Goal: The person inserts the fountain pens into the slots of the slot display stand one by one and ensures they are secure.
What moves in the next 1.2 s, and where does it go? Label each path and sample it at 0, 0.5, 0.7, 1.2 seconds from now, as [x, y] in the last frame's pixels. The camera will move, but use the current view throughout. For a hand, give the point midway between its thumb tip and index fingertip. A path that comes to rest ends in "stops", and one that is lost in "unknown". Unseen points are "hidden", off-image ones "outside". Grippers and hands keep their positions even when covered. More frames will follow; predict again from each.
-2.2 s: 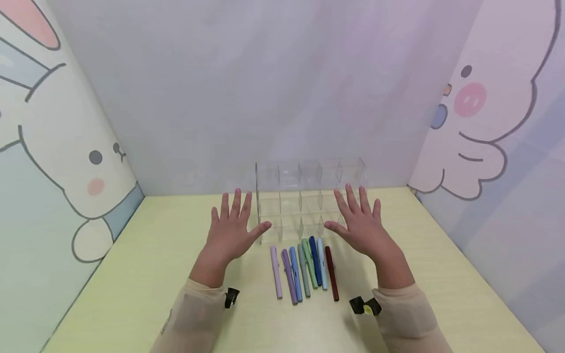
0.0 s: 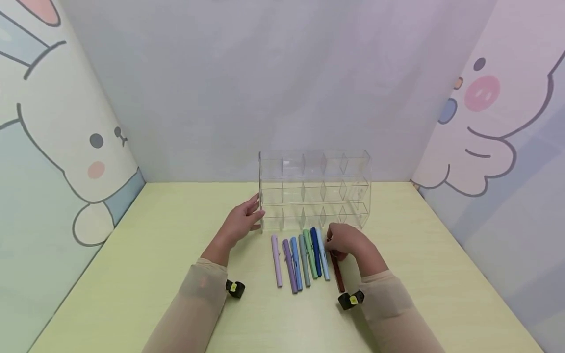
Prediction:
dark red fountain pen: [337, 268] [343, 260] [343, 252] [344, 215]
right hand: [329, 247] [333, 238] [338, 229] [353, 198]

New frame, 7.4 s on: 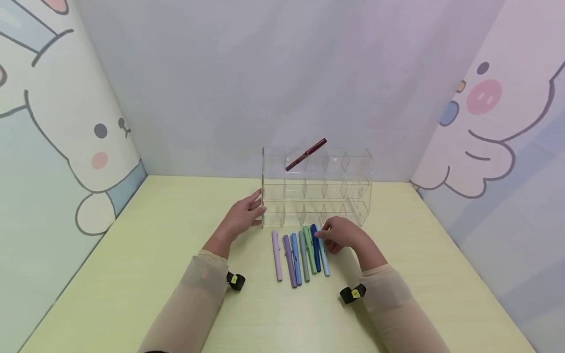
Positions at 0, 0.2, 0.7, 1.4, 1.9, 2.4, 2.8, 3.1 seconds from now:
pale blue fountain pen: [324, 252] [325, 253] [337, 248] [342, 217] [345, 217] [349, 192] [353, 169] [355, 148]
right hand: [320, 239] [322, 242] [329, 236] [340, 200] [341, 200] [355, 169] [362, 144] [365, 127]

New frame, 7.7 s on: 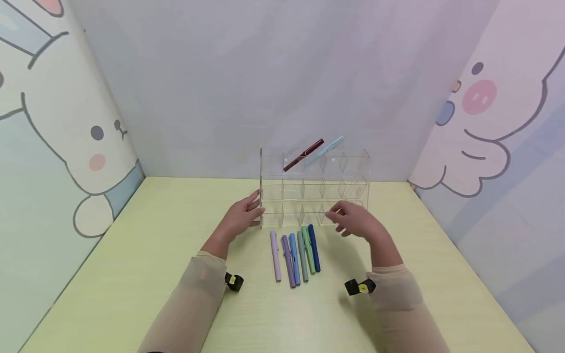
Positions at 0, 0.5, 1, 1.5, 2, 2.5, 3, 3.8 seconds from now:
dark blue fountain pen: [314, 248] [315, 249] [328, 249] [335, 250] [343, 231] [354, 207] [364, 192] [378, 140]
right hand: [329, 217] [310, 235] [316, 236] [321, 237] [337, 212] [363, 188] [381, 174] [399, 124]

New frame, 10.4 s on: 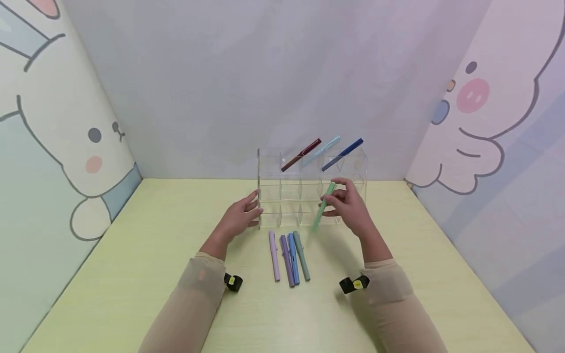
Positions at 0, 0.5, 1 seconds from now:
light green fountain pen: [323, 207] [329, 181] [323, 169]
right hand: [329, 189] [345, 166] [339, 156]

